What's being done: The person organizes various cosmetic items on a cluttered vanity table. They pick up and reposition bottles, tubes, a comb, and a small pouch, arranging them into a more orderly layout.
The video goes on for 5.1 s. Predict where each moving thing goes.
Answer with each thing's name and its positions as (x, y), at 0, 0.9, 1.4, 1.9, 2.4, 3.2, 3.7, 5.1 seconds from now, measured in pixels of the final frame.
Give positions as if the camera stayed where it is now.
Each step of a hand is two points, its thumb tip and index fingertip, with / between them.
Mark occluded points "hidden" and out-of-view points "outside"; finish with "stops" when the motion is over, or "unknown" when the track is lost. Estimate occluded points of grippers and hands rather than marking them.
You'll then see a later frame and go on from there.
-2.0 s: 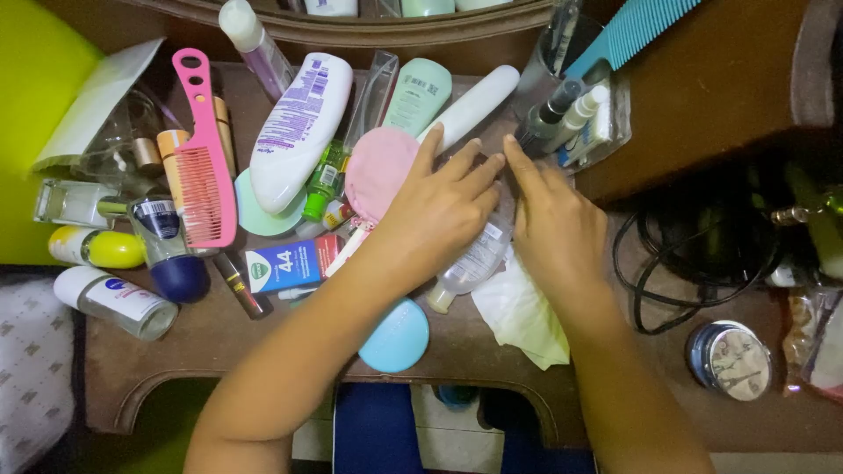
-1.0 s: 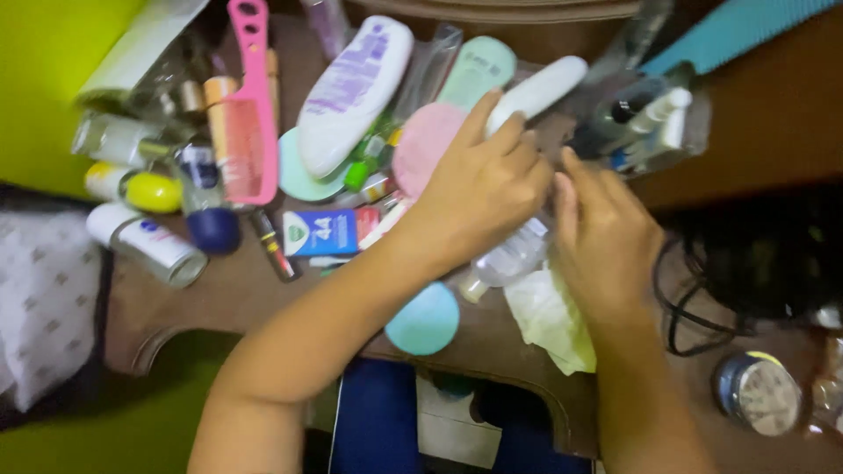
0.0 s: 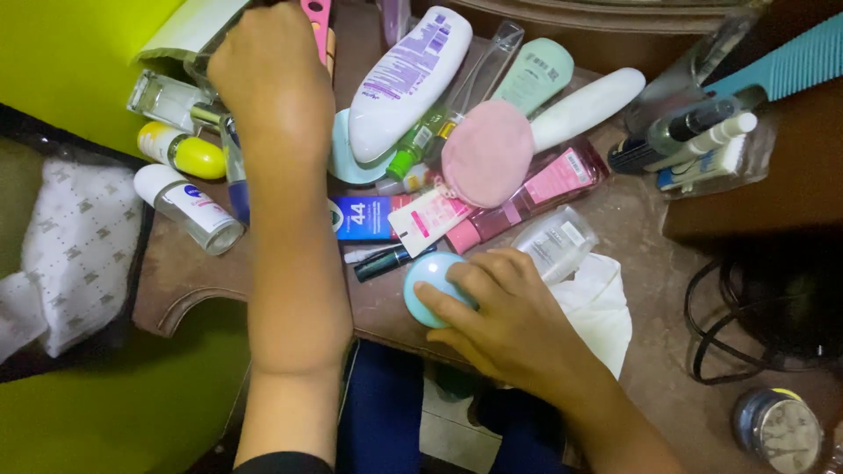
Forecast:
pink comb: (317, 26) (352, 102) (375, 77) (371, 77) (389, 66) (397, 51) (420, 42) (420, 21)
peach spray bottle with white cap: (331, 50) hidden hidden hidden hidden hidden (367, 39) (353, 19)
left hand: (314, 50)/(293, 36) (309, 46)/(304, 39) (306, 81)/(308, 72) (311, 76)/(321, 67) (330, 72)/(341, 59) (327, 41)/(310, 39) (322, 42)/(315, 52) (376, 121)/(394, 74)

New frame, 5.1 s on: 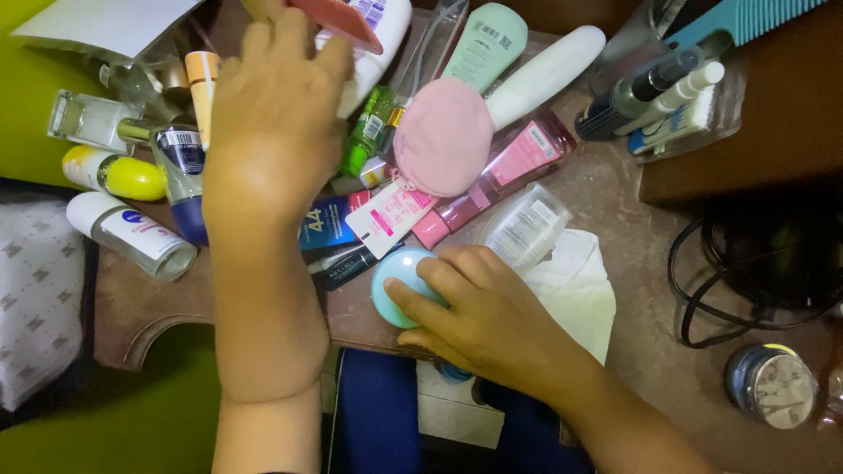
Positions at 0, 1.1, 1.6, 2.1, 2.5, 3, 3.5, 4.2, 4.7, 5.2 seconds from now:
peach spray bottle with white cap: (261, 8) outside stops
white lotion bottle with purple text: (371, 39) (334, 44) (375, 23) (317, 50) stops
small green bottle: (367, 130) (374, 103) hidden hidden hidden (644, 133) (644, 132) (657, 128) stops
left hand: (319, 118)/(330, 64) (361, 123)/(330, 105) (347, 45)/(337, 51) (524, 65)/(502, 85) (570, 127)/(550, 140) (599, 178)/(602, 118) (570, 168)/(558, 152) (553, 181)/(553, 154) (542, 190)/(544, 159) (453, 109)/(448, 109)
right hand: (392, 334)/(395, 288) (393, 335)/(398, 288) (392, 343)/(396, 288) (532, 205)/(533, 172) (541, 195)/(544, 170) (601, 177)/(614, 137) (589, 191)/(617, 140) (592, 192)/(620, 150) (593, 190)/(622, 147) (588, 191)/(607, 150)

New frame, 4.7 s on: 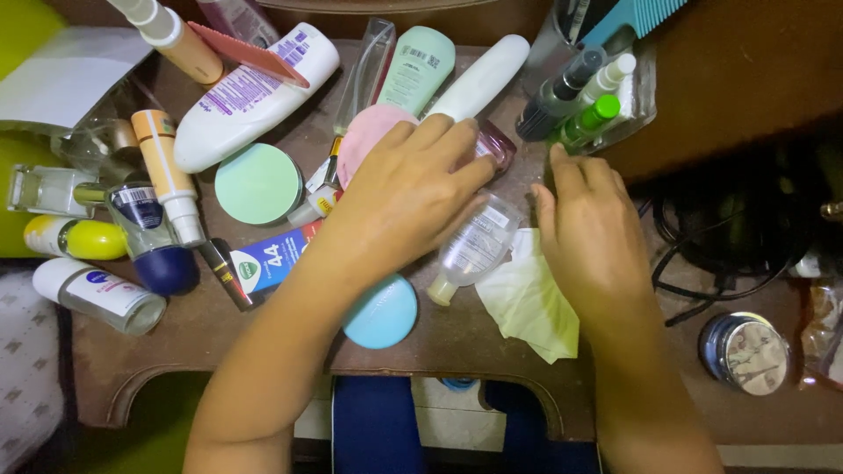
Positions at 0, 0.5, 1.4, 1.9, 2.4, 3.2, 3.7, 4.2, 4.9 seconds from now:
small white spray bottle with red and yellow label: (312, 207) hidden hidden hidden (286, 153) (336, 114) (497, 189) (563, 154) (560, 145)
left hand: (484, 198)/(480, 169) (385, 134)/(378, 136) (346, 193)/(314, 150) (315, 186)/(312, 174) (298, 170)/(282, 152) (401, 121)/(369, 76) (519, 228)/(524, 158) (496, 236)/(510, 167) (496, 236)/(507, 171)
right hand: (538, 190)/(558, 145) (531, 192)/(543, 151) (506, 203)/(516, 166) (500, 204)/(510, 172) (499, 208)/(509, 174) (494, 189)/(496, 170) (512, 191)/(536, 165) (543, 174)/(570, 156) (558, 162)/(604, 110)

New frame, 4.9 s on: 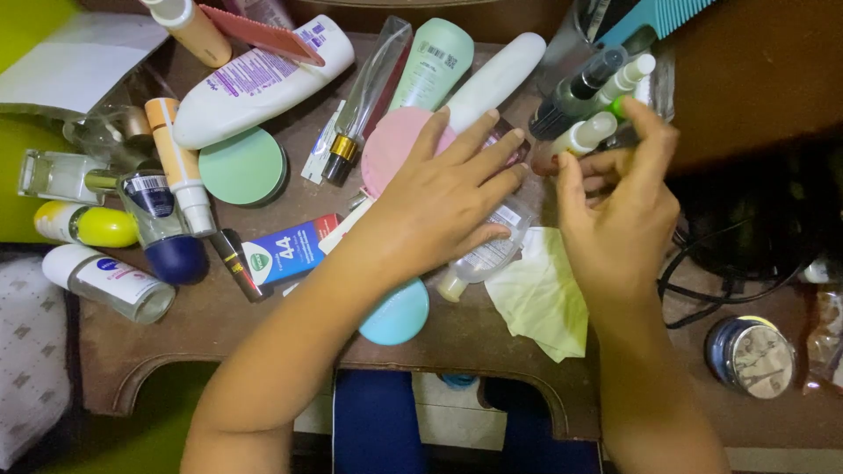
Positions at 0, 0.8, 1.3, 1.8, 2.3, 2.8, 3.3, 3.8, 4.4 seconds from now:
small white and blue ointment tube: (321, 144) (321, 144) (321, 144) (321, 144) (331, 131) (340, 120) (478, 119) (526, 172) (622, 160)
left hand: (506, 232)/(520, 167) (505, 233)/(524, 156) (505, 232)/(521, 158) (505, 222)/(515, 148) (288, 156)/(309, 149) (313, 125)/(310, 133) (448, 129)/(427, 127) (436, 171)/(477, 170) (489, 179)/(484, 143)
right hand: (572, 159)/(623, 108) (536, 188)/(540, 193) (540, 187)/(547, 154) (538, 186)/(542, 160) (526, 189)/(525, 168) (522, 189)/(523, 171) (533, 179)/(536, 138) (544, 185)/(552, 162) (650, 151)/(660, 148)

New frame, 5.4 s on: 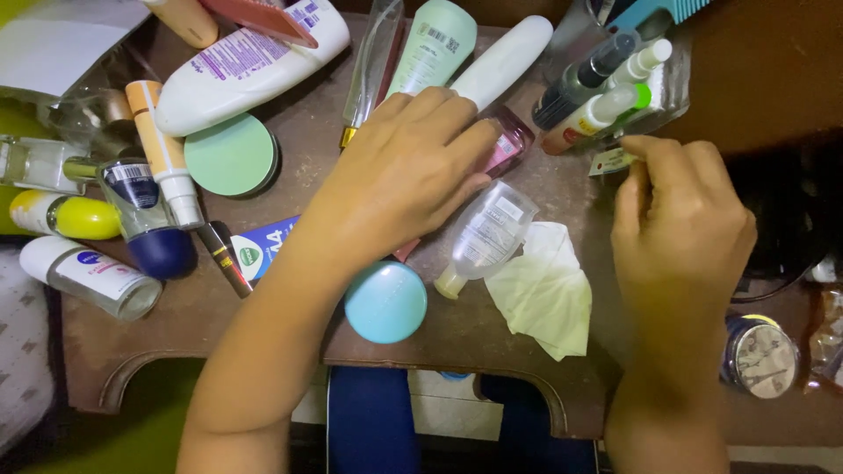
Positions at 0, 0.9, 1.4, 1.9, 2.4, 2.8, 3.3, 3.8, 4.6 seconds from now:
small white and blue ointment tube: (615, 159) (630, 156) (630, 156) (628, 161) (629, 149) (628, 148) (632, 143) (631, 136) (623, 136)
left hand: (486, 180)/(474, 146) (486, 186)/(471, 153) (504, 258)/(546, 192) (495, 254)/(528, 189) stops
right hand: (644, 176)/(627, 143) (566, 227)/(576, 208) (578, 223)/(588, 188) (580, 211)/(590, 177) (604, 194)/(612, 153) (608, 196)/(617, 152) (610, 196)/(616, 155) (615, 194)/(629, 150) (622, 190)/(626, 149)

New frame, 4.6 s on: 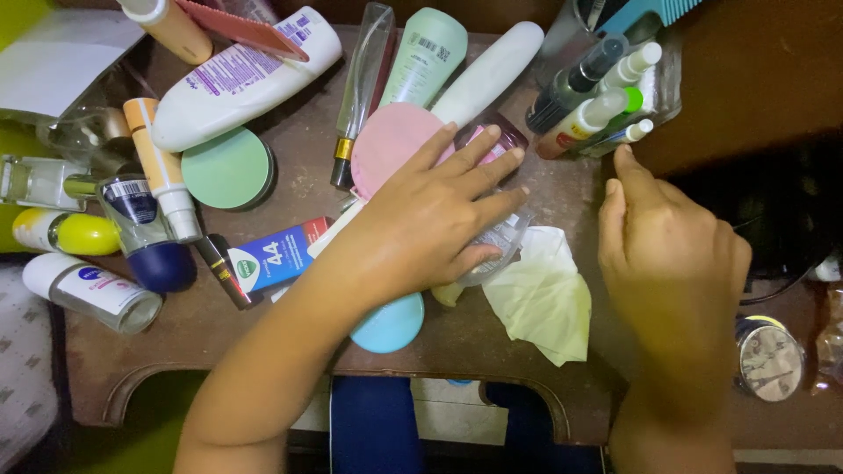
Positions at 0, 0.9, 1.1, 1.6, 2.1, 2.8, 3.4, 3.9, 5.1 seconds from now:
round pink pouch: (394, 145) (394, 145) (394, 145) (426, 171) hidden hidden (264, 110) hidden (278, 116)
clear hand sanitizer bottle: (491, 249) (491, 249) (491, 249) (475, 243) (471, 243) (459, 248) (467, 246) (463, 262) (454, 264)
left hand: (492, 256)/(520, 192) (491, 257)/(519, 194) (496, 252)/(522, 190) (427, 168)/(416, 144) (273, 110)/(300, 70) (305, 84)/(311, 85) (392, 134)/(389, 131) (379, 93)/(418, 72) (292, 286)/(270, 274)
right hand: (618, 192)/(621, 151) (606, 194)/(606, 166) (590, 200)/(588, 189) (500, 265)/(518, 188) (498, 252)/(519, 184) (486, 248)/(500, 184) (480, 242)/(487, 185) (480, 226)/(479, 188) (477, 259)/(454, 187)

